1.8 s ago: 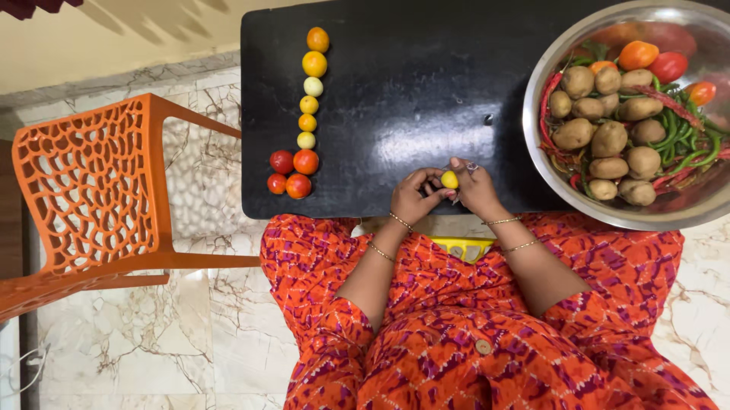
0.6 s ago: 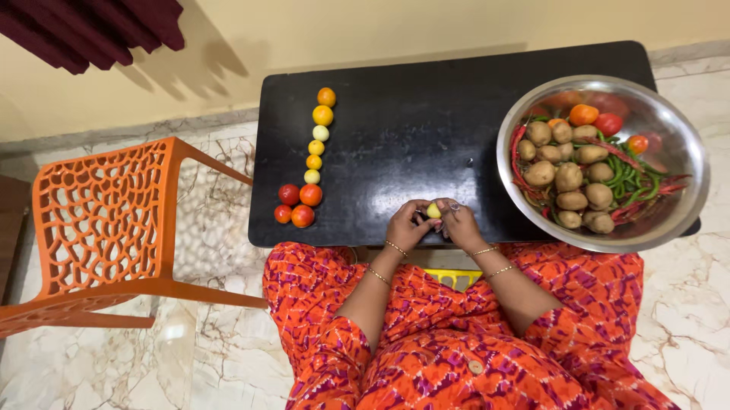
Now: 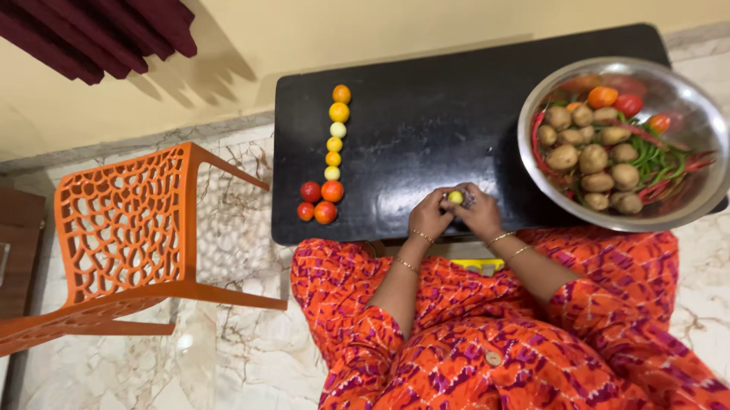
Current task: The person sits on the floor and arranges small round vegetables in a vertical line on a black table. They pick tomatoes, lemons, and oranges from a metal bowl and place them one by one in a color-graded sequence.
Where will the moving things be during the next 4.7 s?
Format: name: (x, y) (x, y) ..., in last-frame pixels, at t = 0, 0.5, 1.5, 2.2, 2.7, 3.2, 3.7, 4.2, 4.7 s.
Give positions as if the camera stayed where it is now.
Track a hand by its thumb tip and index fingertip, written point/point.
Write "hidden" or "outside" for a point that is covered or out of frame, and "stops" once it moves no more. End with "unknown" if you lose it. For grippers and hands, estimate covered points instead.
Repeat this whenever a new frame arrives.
left hand: (453, 209)/(450, 191) (460, 206)/(455, 191) (462, 207)/(456, 190) (470, 215)/(457, 196) (456, 206)/(453, 188) (461, 206)/(456, 189) (470, 212)/(457, 196) (461, 204)/(452, 186) (465, 204)/(452, 189)
right hand: (444, 203)/(458, 191) (461, 194)/(463, 181) (452, 198)/(461, 192) (459, 183)/(460, 199) (452, 202)/(454, 195) (464, 182)/(462, 201) (458, 187)/(462, 198) (458, 193)/(454, 196) (463, 187)/(459, 194)

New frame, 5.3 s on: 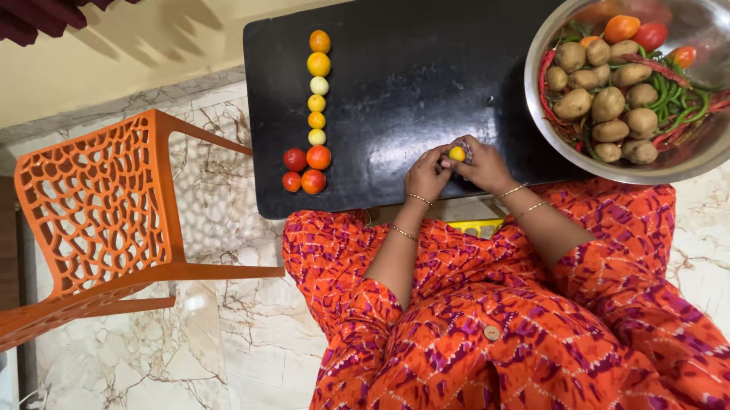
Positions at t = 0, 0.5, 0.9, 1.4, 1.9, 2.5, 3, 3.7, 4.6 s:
small yellow tomato: (456, 154) (458, 155) (459, 155) (451, 158) (266, 143) (287, 134) (301, 134) (306, 137) (308, 138)
small patterned cloth: (465, 151) (466, 160) (469, 145) (473, 150) (451, 164) (454, 162) stops
left hand: (451, 166)/(450, 146) (463, 168)/(452, 150) (466, 169)/(452, 150) (455, 166)/(444, 148) (278, 139)/(261, 138) (297, 135)/(281, 129) (306, 139)/(300, 125) (292, 123)/(297, 130) (277, 119)/(283, 121)
right hand: (445, 162)/(456, 147) (462, 138)/(459, 154) (464, 135)/(460, 152) (460, 143)/(465, 157) (439, 161)/(454, 164) (443, 160)/(458, 163) stops

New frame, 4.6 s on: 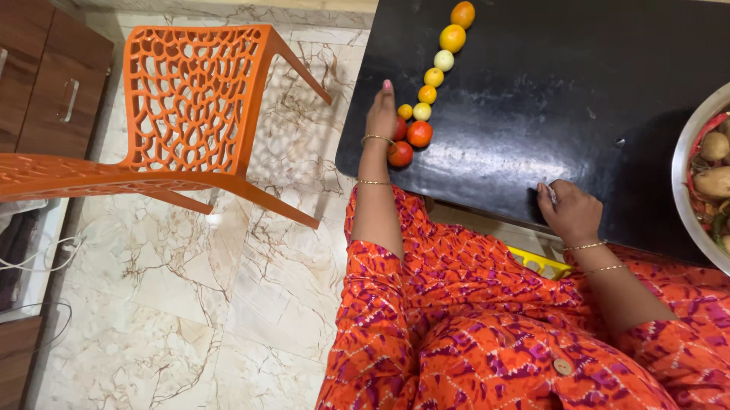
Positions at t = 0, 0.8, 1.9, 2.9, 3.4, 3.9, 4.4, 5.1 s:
small patterned cloth: (551, 192) (552, 194) (560, 190) (509, 196) (516, 188) (519, 194) (521, 189) (529, 193)
steel bowl of vegetables: (717, 180) (717, 180) (717, 180) outside outside outside stops
orange-red tomato: outside outside outside outside outside outside (727, 193) (704, 205)
left hand: (387, 81)/(387, 86) (374, 105)/(372, 137) (519, 178)/(513, 148) (506, 183)/(507, 182) (516, 177)/(508, 173) (520, 174)/(516, 177) (523, 180)/(521, 176) (526, 184)/(525, 177)
right hand: (540, 186)/(553, 195) (541, 187)/(555, 198) (570, 190)/(561, 181) (650, 200)/(658, 173) outside outside (696, 192)/(715, 181) (609, 202)/(658, 189)

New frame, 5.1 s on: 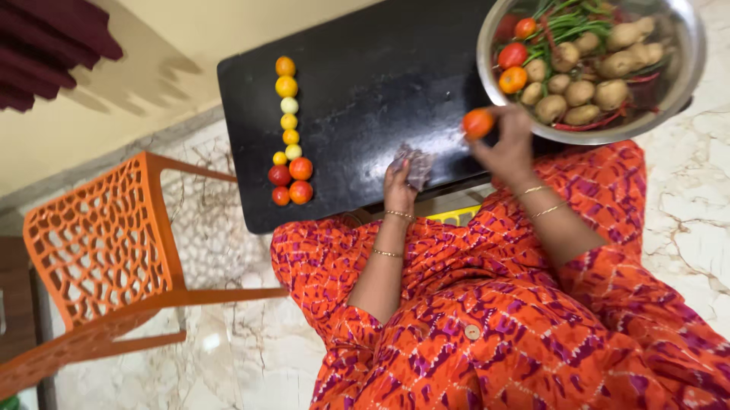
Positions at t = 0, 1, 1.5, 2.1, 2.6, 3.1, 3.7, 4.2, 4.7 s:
orange-red tomato: (478, 123) (401, 160) (407, 157) (400, 156) (395, 159) (398, 157) (398, 158) (399, 158) (392, 161)
left hand: (407, 161)/(406, 156) (418, 179)/(415, 166) (415, 178)/(413, 170) (418, 177)/(409, 160) (413, 175)/(408, 160) (412, 173)/(404, 159) (426, 180)/(406, 160) (416, 178)/(405, 161) (420, 178)/(406, 160)
right hand: (467, 142)/(492, 113) (425, 173)/(419, 161) (436, 161)/(426, 164) (430, 176)/(421, 153) (425, 181)/(418, 160) (428, 173)/(419, 154) (427, 179)/(423, 158) (427, 173)/(421, 157) (427, 181)/(416, 160)

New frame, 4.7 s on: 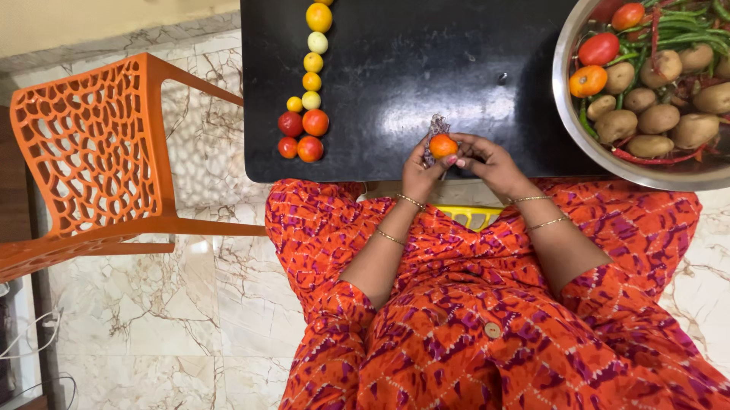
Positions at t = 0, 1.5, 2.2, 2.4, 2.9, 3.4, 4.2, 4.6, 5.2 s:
small patterned cloth: (436, 134) (440, 155) (438, 138) (436, 138) (437, 133) (436, 137) (436, 134) (439, 136) (442, 143)

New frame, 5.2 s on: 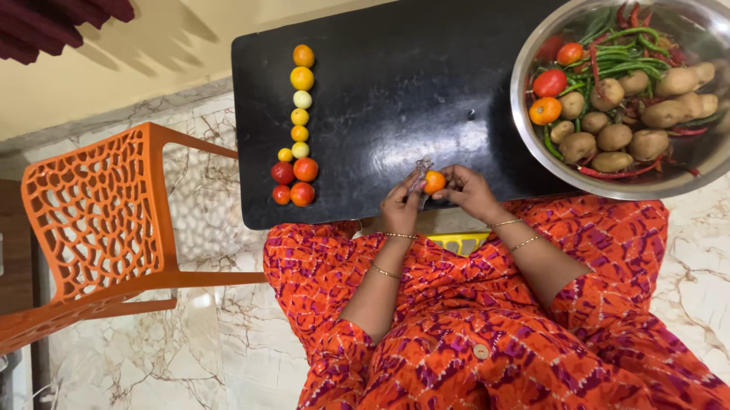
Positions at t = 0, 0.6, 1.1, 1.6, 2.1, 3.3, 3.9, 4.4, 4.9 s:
left hand: (420, 185)/(416, 171) (432, 187)/(413, 171) (437, 189)/(415, 177) (437, 191)/(417, 179) (439, 190)/(415, 179) (430, 186)/(415, 194) (428, 184)/(414, 196) (433, 186)/(409, 170) (442, 192)/(426, 170)
right hand: (436, 194)/(438, 180) (439, 192)/(439, 185) (440, 194)/(435, 173) (440, 194)/(433, 170) (441, 194)/(434, 166) (442, 191)/(440, 171) (440, 192)/(445, 169) (442, 190)/(447, 166) (443, 191)/(439, 175)

